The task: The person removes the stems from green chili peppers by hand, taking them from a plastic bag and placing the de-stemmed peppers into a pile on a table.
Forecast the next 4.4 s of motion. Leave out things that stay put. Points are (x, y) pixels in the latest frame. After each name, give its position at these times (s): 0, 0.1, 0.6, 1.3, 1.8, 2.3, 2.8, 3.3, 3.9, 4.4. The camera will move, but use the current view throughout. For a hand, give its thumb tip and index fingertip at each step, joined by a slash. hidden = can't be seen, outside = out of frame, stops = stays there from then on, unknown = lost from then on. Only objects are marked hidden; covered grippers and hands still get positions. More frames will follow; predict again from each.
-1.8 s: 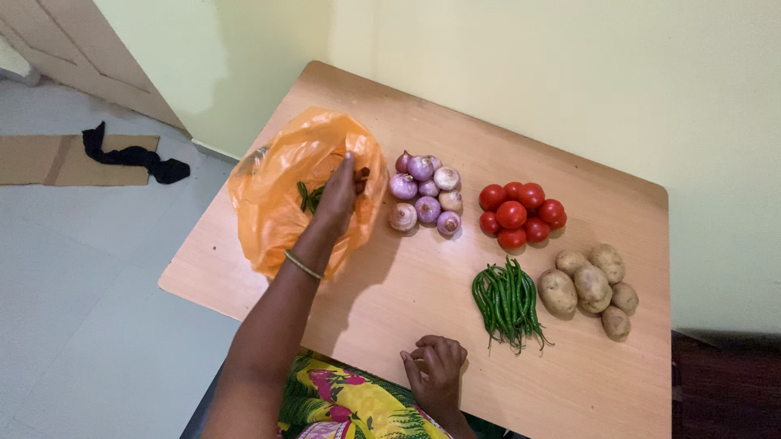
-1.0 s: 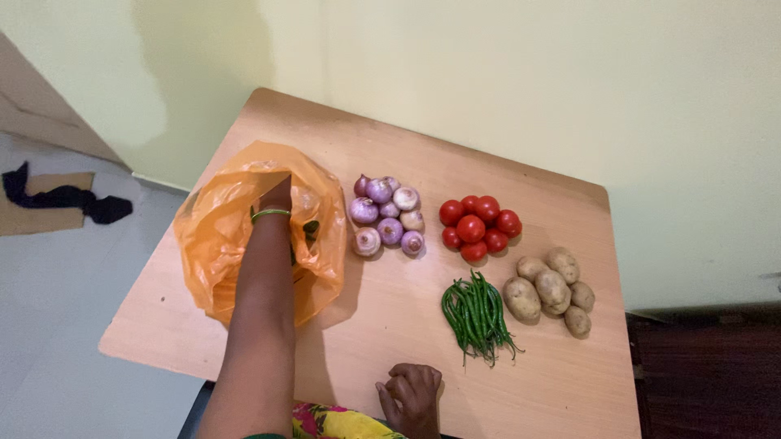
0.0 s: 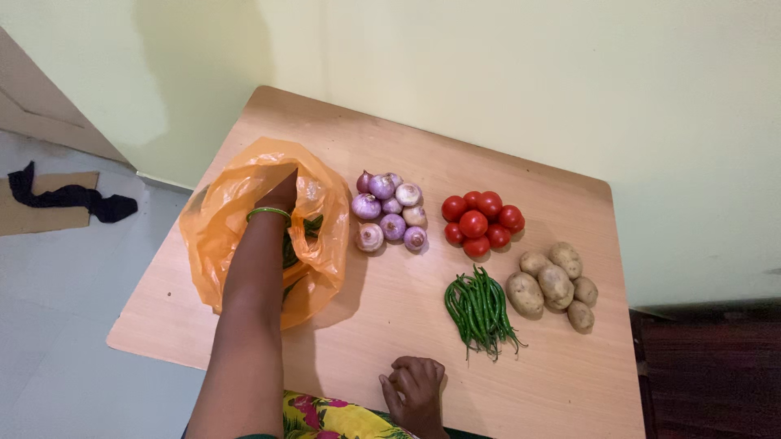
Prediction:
orange plastic bag: (265, 229) (265, 230) (263, 199) (276, 200) (266, 192) (270, 203) (260, 201) (264, 200) (272, 198) (273, 201)
left hand: (295, 166)/(289, 162) (293, 166)/(288, 161) (253, 125)/(243, 117) (285, 169)/(276, 165) (237, 156)/(225, 144) (262, 180)/(257, 158) (249, 171)/(237, 163) (242, 168)/(234, 162) (274, 164)/(273, 160) (287, 211)/(287, 207)

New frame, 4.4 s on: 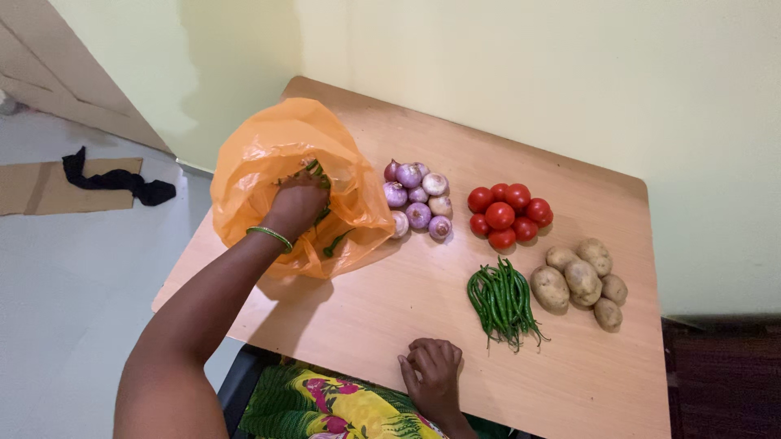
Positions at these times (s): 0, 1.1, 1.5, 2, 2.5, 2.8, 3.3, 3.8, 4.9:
curved green chili pepper: hidden (324, 219) (351, 214) (400, 300) (405, 319) (404, 313) (395, 319) (399, 325) (396, 372)
left hand: (312, 198)/(313, 194) (310, 219)/(314, 211) (346, 216)/(338, 204) (395, 290)/(395, 280) (411, 332)/(415, 325) (415, 339)/(434, 333) (393, 317)/(414, 328) (394, 319)/(416, 325) (400, 318)/(403, 332)
right hand: (401, 360)/(410, 363) (401, 360)/(409, 363) (401, 361)/(409, 364) (415, 348)/(416, 346) (421, 349)/(425, 343) (422, 345)/(424, 336) (407, 351)/(408, 347) (407, 351)/(409, 345) (412, 383)/(412, 379)

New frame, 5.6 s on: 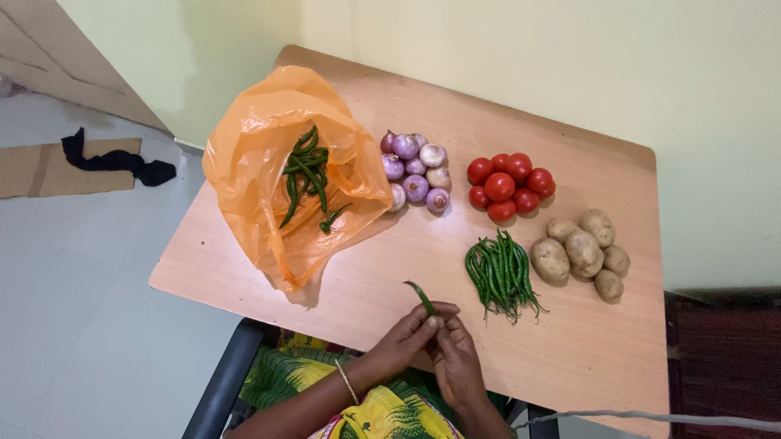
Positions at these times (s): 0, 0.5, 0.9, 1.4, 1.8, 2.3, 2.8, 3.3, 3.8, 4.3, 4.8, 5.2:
curved green chili pepper: (423, 299) (424, 295) (414, 302) (414, 314) (415, 314) (427, 309) (419, 314) (410, 326) (403, 335) (391, 345) (425, 303) (420, 300)
left hand: (436, 321)/(454, 313) (431, 315)/(449, 307) (411, 292)/(431, 310) (394, 280)/(413, 291) (394, 281)/(385, 294) (414, 301)/(428, 294) (423, 307)/(428, 317) (415, 296)/(425, 298) (411, 286)/(423, 299) (400, 275)/(411, 289) (429, 320)/(448, 320) (425, 322)/(444, 318)
right hand: (441, 322)/(432, 314) (435, 324)/(423, 310) (425, 325)/(408, 319) (422, 331)/(411, 341) (424, 330)/(413, 342) (429, 329)/(417, 334) (421, 332)/(410, 328) (419, 341)/(413, 357) (411, 350)/(408, 368) (401, 363)/(400, 380) (440, 320)/(419, 325) (431, 320)/(434, 300)

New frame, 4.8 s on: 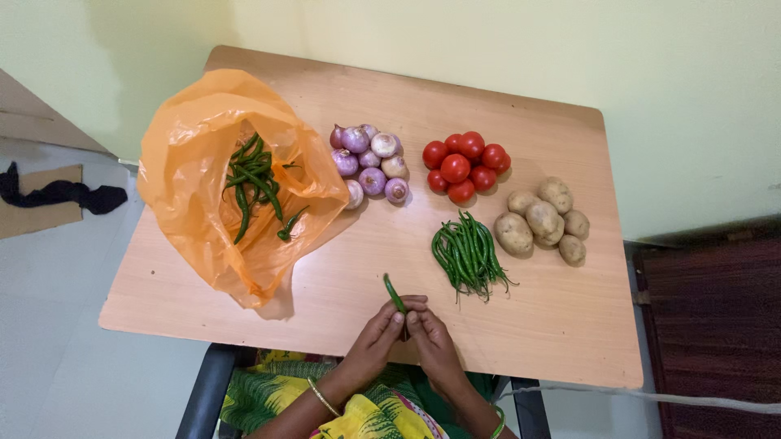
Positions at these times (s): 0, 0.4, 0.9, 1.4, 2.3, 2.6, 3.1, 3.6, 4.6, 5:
curved green chili pepper: (395, 296) (390, 294) (374, 307) (373, 311) (471, 259) (469, 257) (467, 254) (466, 250) hidden hidden
left hand: (400, 313)/(419, 310) (396, 316)/(415, 308) (358, 288)/(380, 303) (352, 278)/(365, 295) (359, 288)/(369, 299) (359, 289)/(370, 299) (362, 291)/(371, 300) (365, 294)/(372, 300) (272, 236)/(254, 216) (288, 215)/(268, 218)
right hand: (413, 310)/(394, 319) (403, 313)/(404, 292) (381, 324)/(382, 295) (391, 328)/(385, 315) (461, 276)/(466, 269) (457, 276)/(459, 270) (452, 273)/(457, 268) (452, 270)/(456, 264) (377, 334)/(378, 327) (378, 333)/(378, 327)

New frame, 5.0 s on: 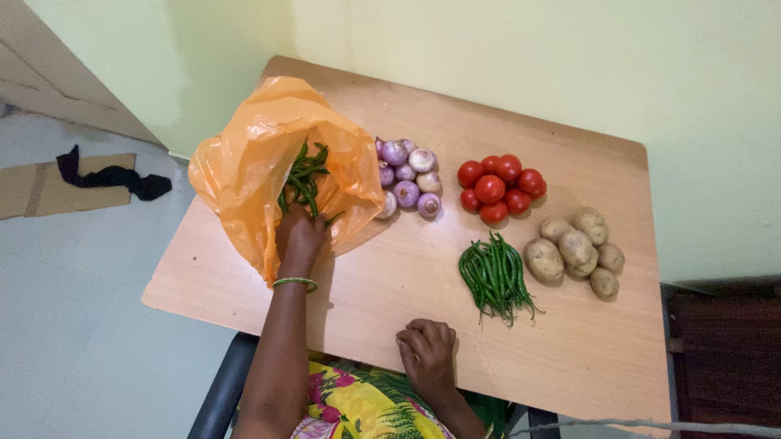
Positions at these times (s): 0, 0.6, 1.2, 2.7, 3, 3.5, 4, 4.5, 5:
long green chili pepper: (309, 199) (327, 202) (422, 289) (399, 305) (393, 302) (396, 283) (386, 305) (386, 311) (372, 336)
left hand: (324, 216)/(305, 218) (333, 231)/(325, 235) (402, 328)/(408, 329) (399, 328)/(415, 327) (396, 321)/(416, 315) (396, 318)/(412, 327) (382, 290)/(407, 295) (379, 291)/(395, 303) (353, 258)/(365, 269)
right hand: (400, 342)/(401, 336) (400, 341)/(402, 335) (415, 328)/(405, 314) (421, 327)/(431, 316) (403, 331)/(418, 310) (400, 328)/(407, 308) (401, 340)/(404, 327) (399, 343)/(396, 327) (398, 361)/(388, 352)

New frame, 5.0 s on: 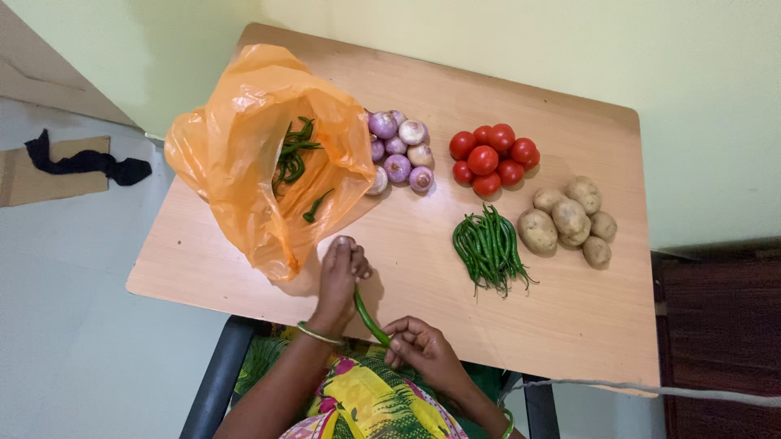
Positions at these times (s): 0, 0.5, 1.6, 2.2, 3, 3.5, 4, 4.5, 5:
long green chili pepper: (366, 317) (393, 291) (383, 304) (405, 291) (378, 316) (372, 317) (395, 281) (383, 281) (376, 303)
left hand: (343, 238)/(356, 249) (369, 278)/(395, 268) (318, 223)/(334, 241) (407, 289)/(419, 288) (368, 244)/(381, 260) (330, 226)/(345, 235) (399, 298)/(420, 304) (391, 285)/(412, 290) (335, 248)/(349, 260)
right hand: (393, 340)/(384, 332) (416, 314)/(405, 308) (399, 329)/(391, 330) (413, 314)/(398, 316) (395, 337)/(387, 354) (393, 345)/(386, 360) (410, 315)/(393, 324) (403, 315)/(400, 312) (400, 329)/(396, 327)

